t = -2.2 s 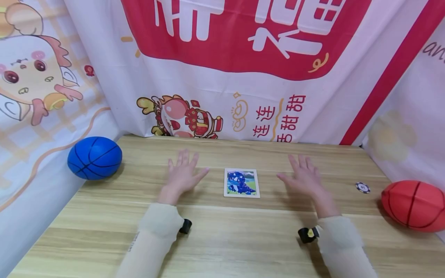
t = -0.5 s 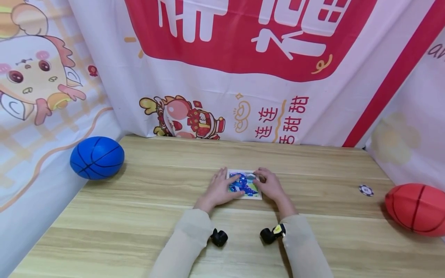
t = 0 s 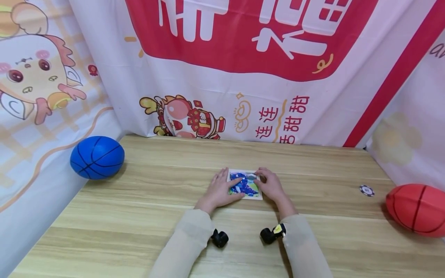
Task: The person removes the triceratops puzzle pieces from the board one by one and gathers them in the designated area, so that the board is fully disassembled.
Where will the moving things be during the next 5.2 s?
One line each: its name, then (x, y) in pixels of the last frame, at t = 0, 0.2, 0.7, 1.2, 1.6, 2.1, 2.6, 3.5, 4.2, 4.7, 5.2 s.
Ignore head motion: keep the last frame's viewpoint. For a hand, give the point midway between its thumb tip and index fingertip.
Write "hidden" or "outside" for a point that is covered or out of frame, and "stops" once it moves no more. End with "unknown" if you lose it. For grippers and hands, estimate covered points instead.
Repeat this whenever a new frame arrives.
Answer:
pale blue mountain puzzle piece: (252, 177) (252, 177) (252, 177) (252, 177) (252, 177) (252, 177) (252, 177) (253, 175) (253, 175) (262, 173) (278, 173)
right hand: (251, 177) (251, 176) (251, 176) (250, 177) (251, 177) (251, 177) (251, 176) (252, 173) (252, 173) (261, 171) (276, 172)

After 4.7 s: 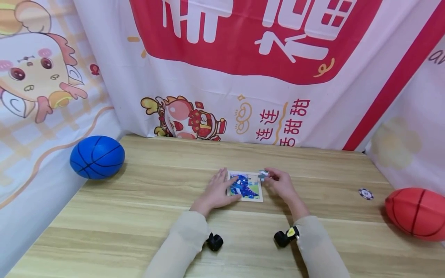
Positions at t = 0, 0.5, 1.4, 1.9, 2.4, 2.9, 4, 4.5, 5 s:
pale blue mountain puzzle piece: (263, 175) (279, 175) (310, 178) (312, 180) (311, 180) hidden (311, 180) stops
right hand: (262, 173) (276, 174) (309, 176) (309, 178) (310, 177) (291, 170) (247, 177) stops

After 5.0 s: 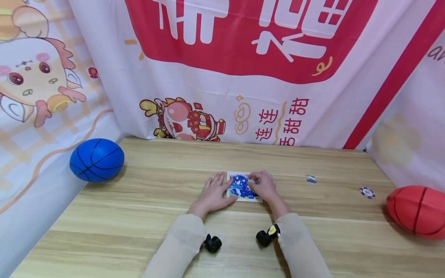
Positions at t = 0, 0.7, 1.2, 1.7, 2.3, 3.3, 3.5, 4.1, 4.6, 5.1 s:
dark blue and white puzzle piece: (243, 179) (243, 179) (244, 179) (244, 178) (244, 178) (259, 170) (268, 167) (298, 169) (298, 176) (295, 177)
right hand: (245, 179) (245, 180) (245, 180) (245, 179) (243, 176) (259, 169) (268, 168) (296, 169) (298, 176) (296, 176)

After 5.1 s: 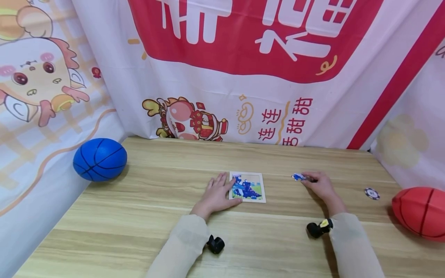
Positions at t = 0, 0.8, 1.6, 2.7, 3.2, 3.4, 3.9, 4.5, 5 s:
blue and lilac corner puzzle piece: (238, 179) (238, 179) (238, 179) (238, 179) (238, 179) (236, 179) (237, 178) (238, 177) (255, 168)
right hand: (299, 177) (299, 175) (269, 166) (237, 180) (236, 180) (236, 180) (236, 176) (236, 175) (254, 167)

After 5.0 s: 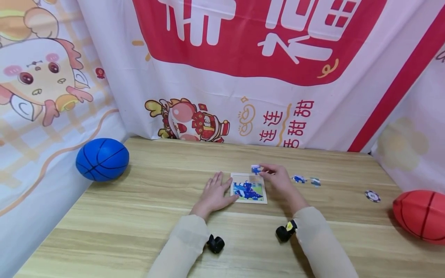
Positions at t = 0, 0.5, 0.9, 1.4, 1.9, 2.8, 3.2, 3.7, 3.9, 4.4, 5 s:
blue and lilac corner puzzle piece: (257, 169) (282, 168) (287, 172) (282, 177) stops
right hand: (256, 169) (280, 167) (287, 172) (283, 175) (282, 175) (271, 171) (260, 182) (255, 187) stops

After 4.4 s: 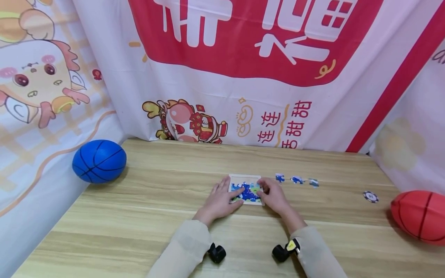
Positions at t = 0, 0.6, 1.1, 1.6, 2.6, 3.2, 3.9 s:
green and light blue puzzle piece: (255, 188) (255, 188) (268, 183) (290, 184) (320, 194) stops
right hand: (253, 188) (253, 185) (267, 183) (290, 184) (321, 192) stops

